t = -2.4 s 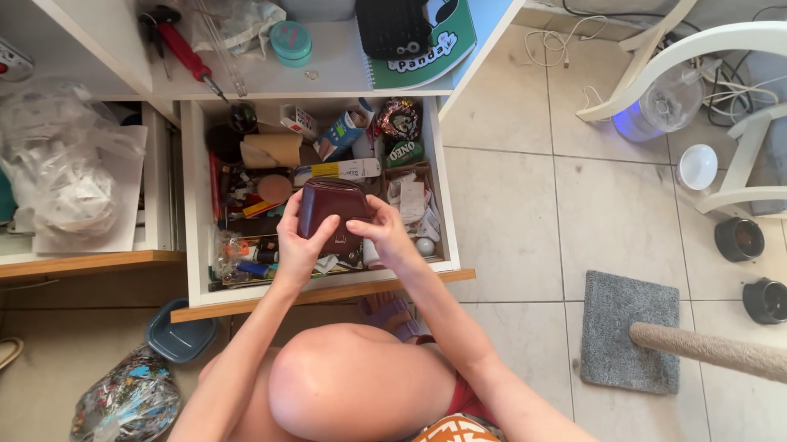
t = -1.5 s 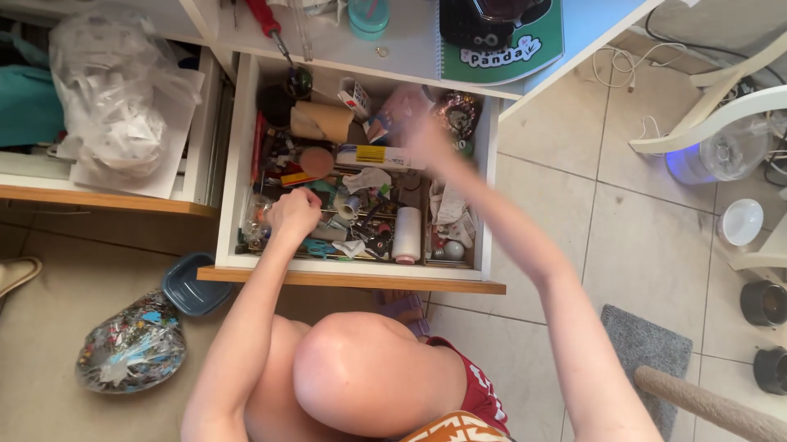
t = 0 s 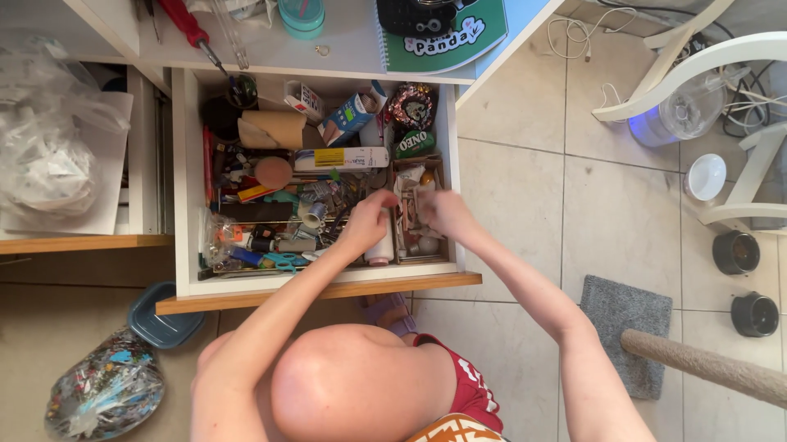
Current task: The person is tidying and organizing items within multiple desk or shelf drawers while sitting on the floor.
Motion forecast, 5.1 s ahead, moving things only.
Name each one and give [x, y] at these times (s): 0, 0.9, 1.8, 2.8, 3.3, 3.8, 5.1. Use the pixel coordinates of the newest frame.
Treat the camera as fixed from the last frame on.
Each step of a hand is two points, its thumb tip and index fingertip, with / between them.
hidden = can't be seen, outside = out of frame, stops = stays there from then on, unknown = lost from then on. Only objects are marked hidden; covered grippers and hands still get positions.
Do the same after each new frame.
printed Photobalm sachet: hidden [419, 193] [356, 195] [254, 159] [265, 169] [411, 190] [381, 188]
long white box with yellow label: [342, 158] [342, 158] [342, 158] [342, 158] [342, 158] [342, 158] [321, 147]
crumpled white plastic packets: [421, 203] [441, 191] [428, 189] [369, 236] stops
left hand: [383, 214]/[392, 196] [410, 206]/[396, 212] [351, 197]/[337, 199] [268, 157]/[262, 154] [273, 163]/[271, 160] [399, 209]/[398, 198] [330, 172]/[310, 137]
right hand: [425, 209]/[418, 198] [443, 191]/[448, 170] [414, 211]/[412, 185] [323, 247]/[314, 245] [411, 228]/[409, 221] [422, 195]/[425, 180] [326, 163]/[322, 125]

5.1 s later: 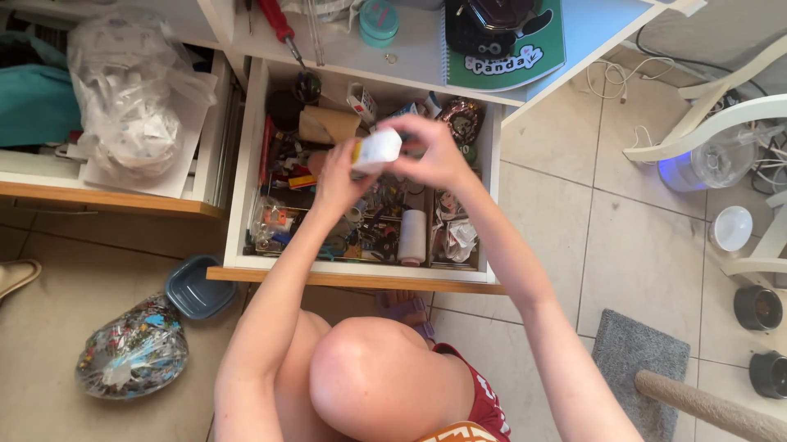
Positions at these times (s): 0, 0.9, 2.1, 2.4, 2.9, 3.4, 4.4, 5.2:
long white box with yellow label: [375, 151] [338, 99] [210, 42] [212, 43] [256, 48] [301, 65] [308, 75] [320, 86]
blue elastic bandage box: [406, 114] [343, 142] [244, 99] [251, 104] [278, 112] [304, 118] [309, 122] [322, 136]
small white and red box: [362, 103] [362, 103] [362, 103] [362, 103] [362, 103] [362, 103] [465, 104] [469, 108]
long white nail file: hidden hidden [321, 213] [313, 229] [327, 232] stops
left hand: [376, 176]/[363, 141] [370, 176]/[353, 124] [299, 128]/[265, 91] [292, 130]/[247, 84] [311, 146]/[281, 96] [334, 159]/[310, 106] [334, 163]/[302, 107] [343, 167]/[308, 108]
right hand: [381, 166]/[382, 131] [360, 140]/[371, 94] [363, 220]/[354, 208] [348, 224]/[349, 222] [495, 161]/[486, 150] [393, 122]/[395, 99] [469, 118]/[477, 99] [389, 143]/[385, 98]

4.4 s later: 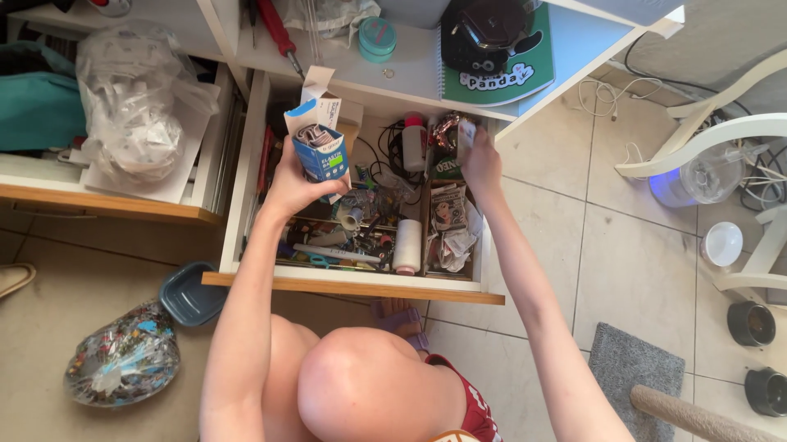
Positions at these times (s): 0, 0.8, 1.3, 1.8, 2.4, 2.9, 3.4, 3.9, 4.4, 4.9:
long white box with yellow label: [327, 113] [338, 122] [361, 137] [359, 129] [362, 146] stops
blue elastic bandage box: [322, 152] [332, 163] [385, 154] [376, 137] [385, 146] stops
round peach makeup puff: [318, 174] [318, 174] [318, 174] [318, 174] [318, 174] [318, 174] [361, 114] [407, 49] [404, 68] [404, 68]
left hand: [344, 189]/[315, 137] [351, 192]/[319, 137] [386, 170]/[370, 156] [362, 159]/[351, 128] [325, 202]/[328, 198] [307, 199]/[306, 197] [287, 188]/[288, 188] [273, 184]/[275, 185] [244, 194]/[245, 189] [239, 241]/[238, 239]
right hand: [471, 145]/[478, 127] [394, 168]/[390, 126] [380, 143]/[381, 148] [383, 129]/[397, 107] [363, 170]/[354, 162] [365, 168]/[356, 156] [325, 180]/[307, 170] [427, 62]/[404, 41] [295, 180]/[298, 164] [303, 164]/[304, 158]

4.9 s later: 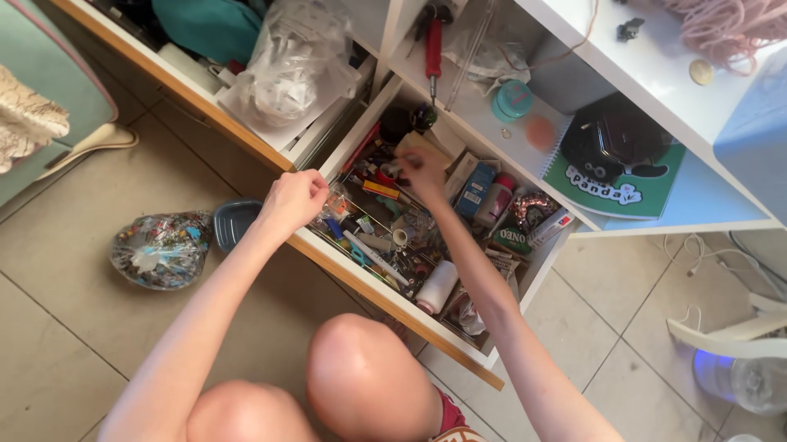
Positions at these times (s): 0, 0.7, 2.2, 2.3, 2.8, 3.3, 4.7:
small pale tape roll: [401, 236] hidden [439, 209] [422, 213] hidden hidden hidden
long white nail file: [375, 258] [375, 258] [375, 258] [375, 258] [382, 242] outside hidden
crumpled clear plastic wrap: [334, 206] [334, 215] hidden hidden [220, 271] stops
thin silver metal tool: hidden [280, 191] [319, 212] [323, 210] [253, 122] hidden [372, 229]
left hand: [324, 193]/[322, 191] [277, 165]/[276, 163] [326, 220]/[321, 208] [328, 221]/[325, 208] [257, 124]/[254, 127] [241, 44]/[245, 15] [364, 230]/[362, 230]
right hand: [400, 160]/[403, 156] [336, 218]/[341, 189] [431, 213]/[431, 204] [416, 219]/[420, 206] [406, 250]/[408, 250] [278, 10]/outside [433, 254]/[435, 241]

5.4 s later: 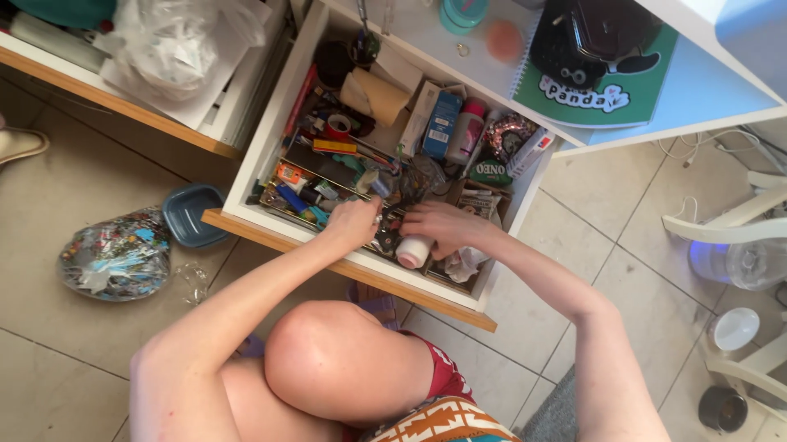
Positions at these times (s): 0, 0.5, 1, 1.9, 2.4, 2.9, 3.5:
large white thread spool: [416, 248] [404, 87] [401, 71] stops
thin silver metal tool: [379, 219] [379, 221] [381, 218] [346, 172] [363, 185] [363, 189] [299, 138]
left hand: [374, 223]/[373, 210] [374, 224]/[371, 214] [383, 222]/[373, 218] [358, 162]/[363, 174] [370, 188]/[373, 190] [370, 192]/[374, 194] [311, 138]/[318, 140]
right hand: [437, 252]/[406, 237] [408, 107]/[419, 73] [419, 171]/[416, 159] outside [429, 72]/[420, 81] [442, 248]/[432, 245] [376, 222]/[382, 221]

